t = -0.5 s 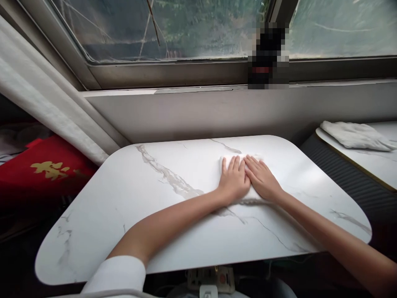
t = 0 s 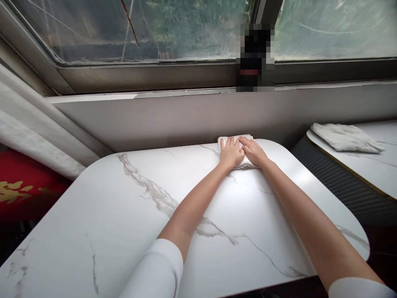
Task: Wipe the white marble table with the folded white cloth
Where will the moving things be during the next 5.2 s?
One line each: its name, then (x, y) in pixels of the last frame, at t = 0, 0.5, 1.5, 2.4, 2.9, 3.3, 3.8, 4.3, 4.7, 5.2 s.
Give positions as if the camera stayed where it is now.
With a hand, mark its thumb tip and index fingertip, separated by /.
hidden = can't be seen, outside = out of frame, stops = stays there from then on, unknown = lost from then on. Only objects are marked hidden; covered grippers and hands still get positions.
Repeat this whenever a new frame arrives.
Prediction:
folded white cloth: (240, 151) (264, 177) (298, 184) (276, 156) (300, 212) (267, 210) (236, 152) (236, 162) (239, 223) (212, 234)
left hand: (241, 148)/(238, 140) (266, 174)/(258, 159) (302, 181)/(292, 165) (277, 151)/(273, 142) (305, 212)/(299, 189) (270, 209)/(268, 187) (235, 148)/(234, 140) (234, 157)/(233, 148) (242, 221)/(241, 196) (212, 230)/(214, 202)
right hand: (244, 146)/(237, 139) (267, 171)/(257, 157) (302, 177)/(288, 164) (279, 151)/(271, 142) (306, 212)/(299, 186) (272, 207)/(265, 184) (239, 147)/(236, 139) (238, 156)/(236, 146) (244, 218)/(239, 193) (213, 232)/(214, 201)

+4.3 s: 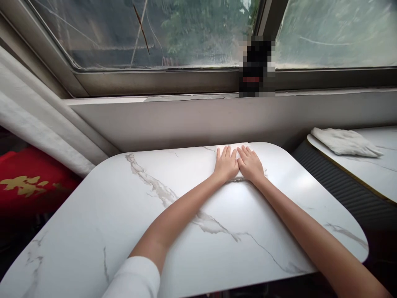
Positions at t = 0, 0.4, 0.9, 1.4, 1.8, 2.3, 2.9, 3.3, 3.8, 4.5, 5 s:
folded white cloth: (239, 163) (242, 220) (216, 229) (205, 157) (201, 153) (192, 180) (160, 248) (157, 186) (154, 159) (91, 239) (68, 231)
left hand: (237, 159)/(235, 150) (245, 218)/(244, 195) (216, 226)/(218, 199) (205, 151)/(204, 144) (199, 147)/(199, 141) (188, 176)/(188, 163) (152, 233)/(162, 210) (153, 174)/(158, 164) (149, 151)/(153, 145) (86, 224)/(103, 200) (62, 216)/(80, 197)
right hand: (241, 158)/(238, 148) (246, 216)/(241, 192) (217, 227)/(218, 199) (206, 149)/(205, 144) (199, 144)/(200, 142) (195, 173)/(193, 164) (154, 254)/(158, 217) (153, 183)/(158, 165) (148, 155)/(154, 145) (73, 249)/(93, 208) (48, 235)/(66, 205)

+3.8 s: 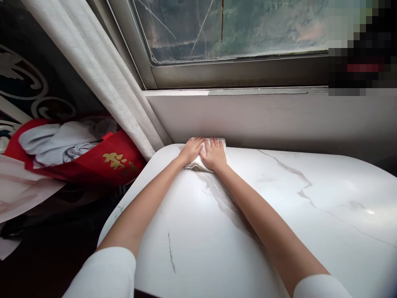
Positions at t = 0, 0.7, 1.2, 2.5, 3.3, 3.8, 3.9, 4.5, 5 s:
folded white cloth: (204, 154) (160, 222) (141, 206) (155, 187) (179, 189) (197, 157) (197, 157) (204, 230) (227, 215)
left hand: (201, 145)/(204, 139) (156, 206)/(168, 187) (137, 192)/(148, 178) (153, 179)/(160, 167) (176, 179)/(180, 166) (196, 148)/(200, 142) (197, 148)/(201, 142) (200, 216)/(206, 193) (225, 204)/(226, 183)
right hand: (202, 150)/(206, 139) (149, 227)/(162, 193) (131, 207)/(141, 183) (150, 189)/(157, 170) (176, 190)/(178, 170) (195, 155)/(198, 143) (196, 156)/(200, 144) (204, 239)/(201, 204) (231, 209)/(224, 187)

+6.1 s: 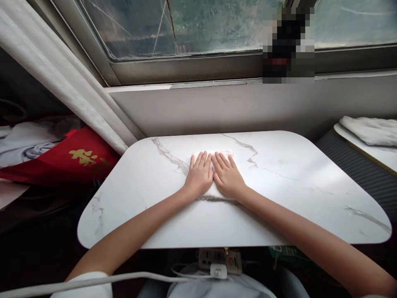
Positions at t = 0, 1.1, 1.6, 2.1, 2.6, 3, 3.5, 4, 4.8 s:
folded white cloth: (213, 176) (234, 142) (245, 152) (277, 214) (280, 183) (268, 145) (299, 148) (327, 201) (270, 155)
left hand: (210, 163)/(210, 152) (232, 136)/(231, 130) (242, 145)/(241, 137) (277, 207)/(274, 186) (280, 175)/(277, 161) (267, 138)/(265, 131) (299, 141)/(293, 133) (333, 196)/(324, 177) (269, 147)/(268, 139)
right hand: (213, 167)/(211, 153) (236, 138)/(234, 130) (246, 148)/(243, 138) (277, 213)/(277, 187) (282, 178)/(276, 161) (270, 140)/(266, 132) (301, 144)/(295, 135) (332, 201)/(328, 177) (272, 150)/(268, 139)

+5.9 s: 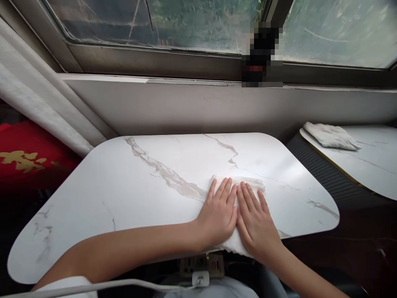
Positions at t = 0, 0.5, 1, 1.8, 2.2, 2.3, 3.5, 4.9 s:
folded white cloth: (237, 213) (211, 179) (205, 142) (194, 211) (173, 208) (171, 186) (129, 218) (107, 162)
left hand: (238, 207)/(239, 187) (210, 171)/(210, 158) (203, 135)/(204, 130) (193, 201)/(197, 182) (171, 201)/(176, 181) (168, 179)/(171, 165) (122, 212)/(131, 188) (103, 156)/(112, 146)
right hand: (237, 213)/(238, 187) (212, 175)/(208, 159) (207, 138)/(205, 130) (195, 210)/(193, 183) (173, 208)/(171, 183) (171, 183)/(169, 166) (123, 220)/(126, 192) (103, 157)/(111, 144)

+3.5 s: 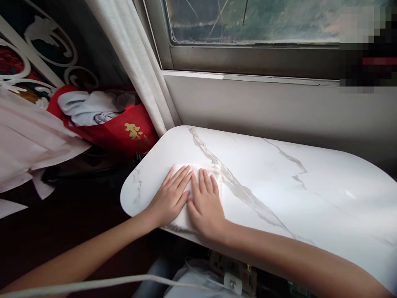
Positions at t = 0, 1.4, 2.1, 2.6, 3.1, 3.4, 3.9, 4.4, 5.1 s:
folded white cloth: (191, 197) (175, 144) (151, 188) (188, 137) (196, 150) (189, 187) (216, 189) (234, 142) (242, 192)
left hand: (187, 190)/(195, 172) (174, 139)/(180, 132) (145, 182)/(155, 165) (188, 133)/(193, 126) (194, 144)/(199, 137) (185, 182)/(194, 164) (212, 184)/(219, 166) (234, 136)/(236, 129) (241, 186)/(245, 170)
right hand: (188, 198)/(191, 174) (175, 140)/(181, 130) (143, 184)/(154, 165) (191, 133)/(194, 124) (196, 144)/(201, 134) (187, 186)/(190, 165) (216, 185)/(216, 166) (239, 136)/(239, 128) (245, 189)/(244, 170)

